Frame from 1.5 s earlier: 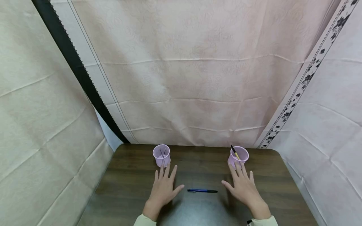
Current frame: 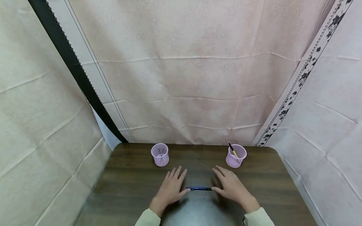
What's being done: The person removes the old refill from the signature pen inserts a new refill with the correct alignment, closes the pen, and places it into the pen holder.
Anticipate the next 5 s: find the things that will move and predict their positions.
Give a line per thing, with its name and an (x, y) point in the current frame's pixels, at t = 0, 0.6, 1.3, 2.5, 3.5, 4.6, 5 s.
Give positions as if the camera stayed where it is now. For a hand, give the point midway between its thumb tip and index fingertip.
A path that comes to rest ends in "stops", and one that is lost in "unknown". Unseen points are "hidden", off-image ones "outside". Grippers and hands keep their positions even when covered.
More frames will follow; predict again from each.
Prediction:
blue pen barrel: (197, 188) (197, 188) (197, 188) (198, 188) (199, 186) (201, 177) (202, 171)
black pen grip with refill: (209, 189) (209, 189) (209, 189) (208, 188) (209, 186) (211, 176) (212, 172)
left hand: (187, 179) (193, 184) (194, 187) (195, 189) (196, 185) (198, 177) (199, 172)
right hand: (212, 178) (207, 181) (205, 186) (204, 189) (206, 187) (209, 177) (209, 173)

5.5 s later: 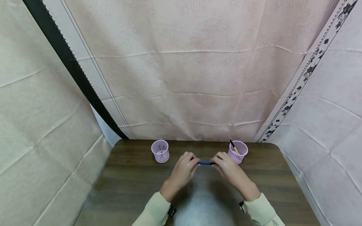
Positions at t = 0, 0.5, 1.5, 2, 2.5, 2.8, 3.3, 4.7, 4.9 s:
blue pen barrel: (202, 163) (202, 157) stops
black pen grip with refill: (214, 163) (215, 158) (220, 155) (222, 156) stops
left hand: (199, 163) (200, 158) (202, 155) (202, 156) stops
right hand: (210, 164) (211, 159) (216, 156) stops

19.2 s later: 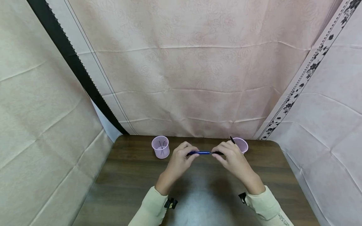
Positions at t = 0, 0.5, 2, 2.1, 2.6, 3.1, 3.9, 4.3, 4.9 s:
blue pen barrel: (199, 153) (197, 152) (188, 152) (188, 154) (191, 157) (193, 163) (194, 169) (194, 171) (194, 174)
black pen grip with refill: (219, 153) (221, 152) (226, 152) (226, 151) (227, 152) (227, 153) (225, 156) stops
left hand: (198, 154) (197, 154) (188, 154) (188, 155) (190, 159) (192, 163) (193, 169) (193, 172) (193, 174)
right hand: (211, 154) (212, 153) (218, 152) (218, 152) (218, 152) (218, 153) (217, 157) stops

